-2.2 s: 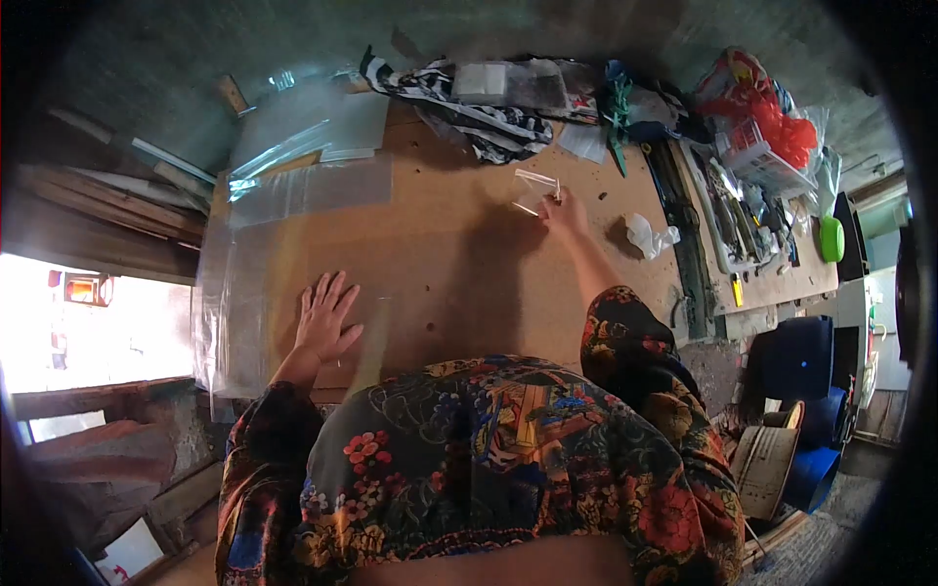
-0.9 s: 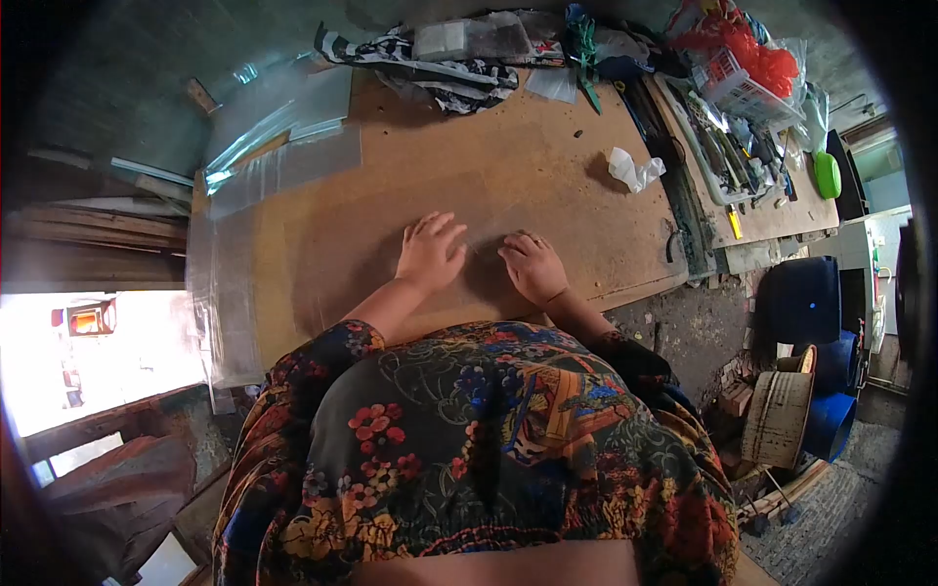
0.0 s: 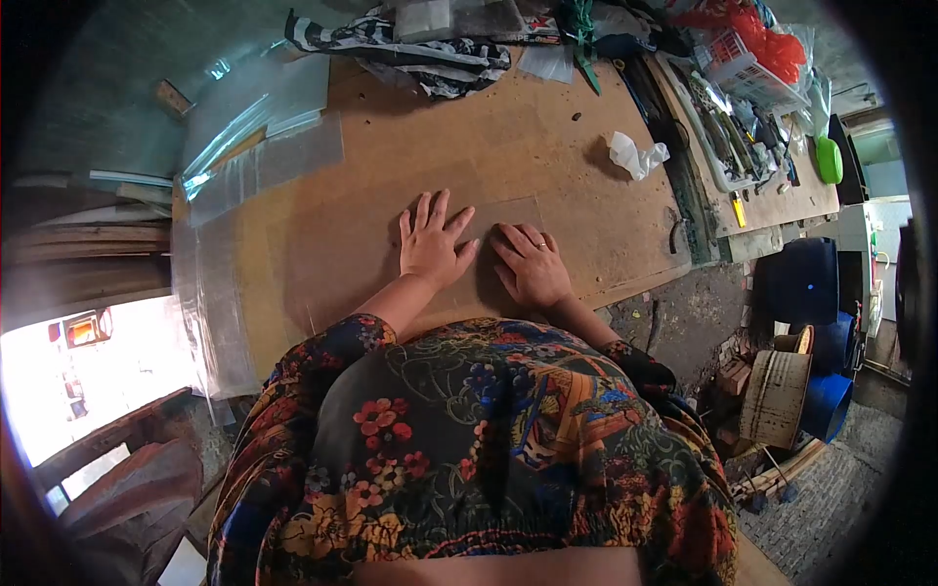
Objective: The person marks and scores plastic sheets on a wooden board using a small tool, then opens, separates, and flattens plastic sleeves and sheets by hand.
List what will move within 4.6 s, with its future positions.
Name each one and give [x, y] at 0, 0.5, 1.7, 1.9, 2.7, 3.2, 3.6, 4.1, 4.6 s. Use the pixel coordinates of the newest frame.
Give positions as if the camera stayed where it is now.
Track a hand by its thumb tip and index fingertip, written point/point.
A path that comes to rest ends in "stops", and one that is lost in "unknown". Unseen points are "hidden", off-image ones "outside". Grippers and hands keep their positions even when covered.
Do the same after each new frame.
curved dark stick tool with glowing tip: [673, 234] [673, 234] [585, 209] [515, 225] [506, 228] [655, 214] [643, 214] stops
small clear plastic sleeve: hidden hidden hidden hidden hidden hidden hidden [479, 125] [242, 266]
right hand: [503, 269]/[497, 240] [505, 265]/[499, 240] [603, 226]/[601, 224] [532, 235]/[535, 231] [520, 235]/[523, 233] [651, 230]/[651, 221] [631, 231]/[634, 222] stops

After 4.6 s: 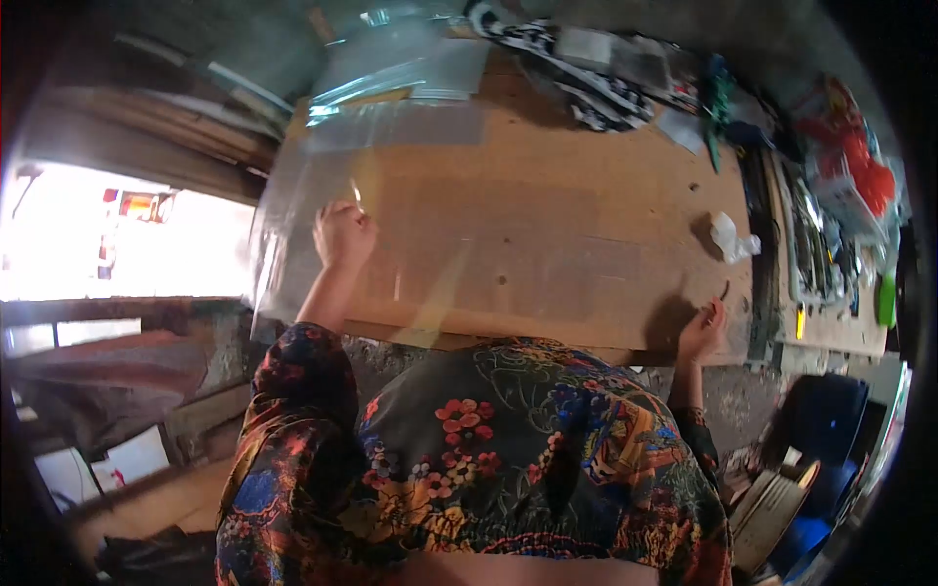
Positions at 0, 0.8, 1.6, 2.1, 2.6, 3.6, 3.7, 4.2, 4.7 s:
curved dark stick tool with glowing tip: [724, 294] [717, 282] [496, 213] [398, 234] [385, 232] [586, 207] [652, 240] [744, 322] [744, 326]
small clear plastic sleeve: [610, 259] [610, 259] [610, 259] [610, 259] [610, 259] [610, 259] [610, 259] [610, 259] [571, 269]
small clear plastic sleeve: [352, 202] [357, 232] [364, 238] [364, 238] [364, 238] hidden hidden hidden hidden
long clear plastic sheet: [506, 256] [506, 256] [506, 256] [506, 256] [506, 256] [506, 256] [506, 256] [506, 256] [486, 264]
left hand: [363, 218]/[359, 221] [369, 243]/[368, 220] [381, 244]/[380, 213] [382, 247]/[378, 214] [385, 247]/[378, 211] [378, 256]/[374, 222] [380, 260]/[379, 232] [463, 314]/[479, 286] [469, 252]/[467, 244]
right hand: [707, 307]/[712, 297] [696, 298]/[706, 287] [502, 244]/[503, 229] [421, 246]/[413, 232] [407, 242]/[399, 231] [585, 235]/[595, 219] [641, 263]/[654, 249] [734, 329]/[743, 326] [698, 290]/[720, 273]

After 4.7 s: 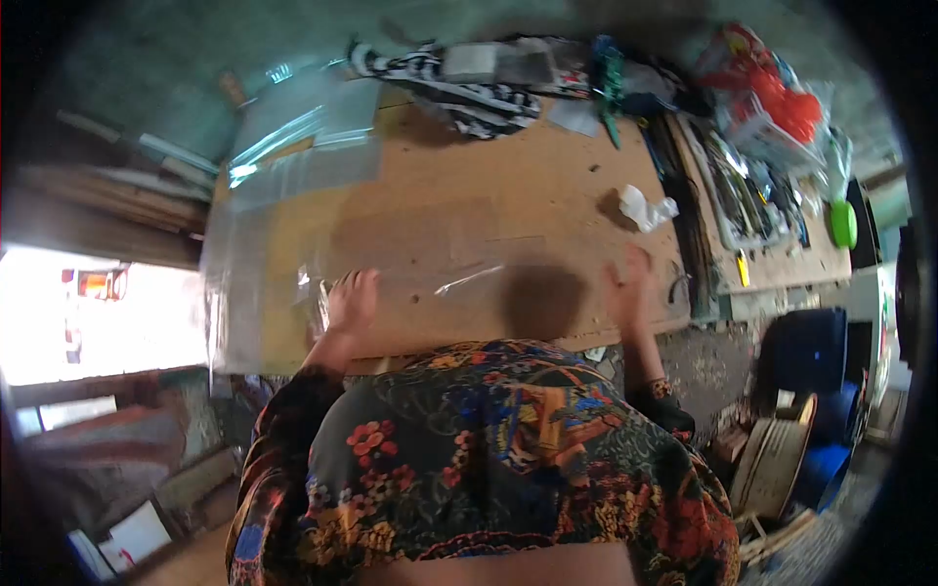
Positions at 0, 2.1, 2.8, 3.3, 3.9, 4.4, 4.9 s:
stack of long translucent plastic sheets: [300, 174] [380, 222] [396, 230] [424, 253] [310, 170] [313, 178] [313, 178]
long clear plastic sheet: hidden hidden hidden [452, 220] [534, 182] [493, 185] [464, 219]
left hand: [373, 280]/[371, 273] [312, 283]/[332, 288] [356, 280]/[370, 267] [320, 239]/[318, 238] [312, 192]/[274, 169] [460, 241]/[458, 223] [369, 201]/[362, 194]
right hand: [605, 265]/[627, 243] [381, 233]/[368, 227] [374, 290]/[371, 285] [490, 188]/[503, 194] [617, 175]/[627, 182] [547, 184]/[544, 193] [561, 228]/[570, 230]

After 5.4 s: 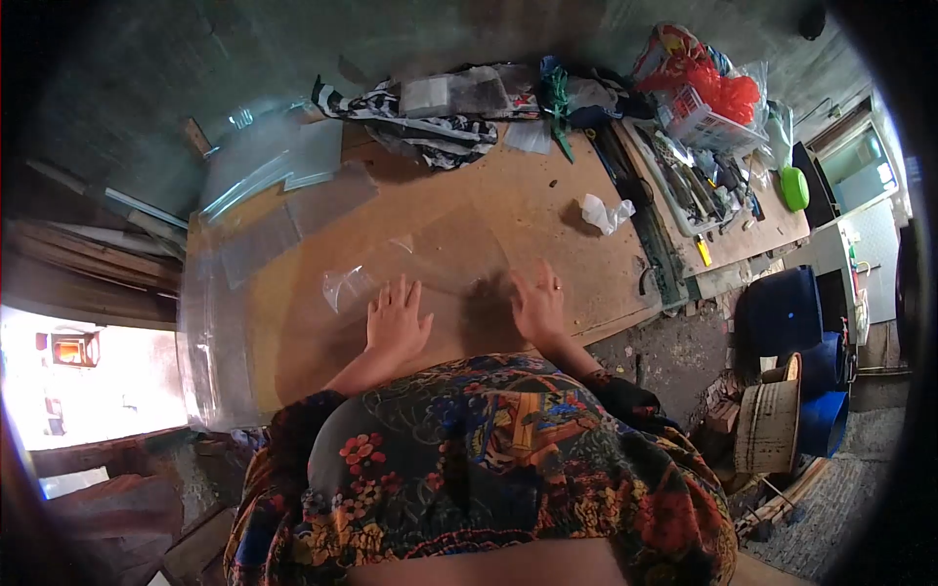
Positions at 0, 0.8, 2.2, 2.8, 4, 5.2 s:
long clear plastic sheet: [418, 267] [397, 313] stops
small clear plastic sleeve: hidden hidden [523, 244] [463, 248] [478, 246] [489, 264]
small clear plastic sleeve: hidden hidden [545, 233] [526, 188] hidden hidden
left hand: [421, 320]/[413, 297] [597, 299]/[632, 285] [506, 265]/[503, 265] [450, 260]/[443, 273] [432, 248]/[429, 250] [470, 270]/[466, 238]
right hand: [515, 294]/[517, 272] [516, 157]/[515, 150] [556, 213]/[550, 212] [550, 185]/[545, 189] [528, 231]/[524, 235] [495, 287]/[496, 260]

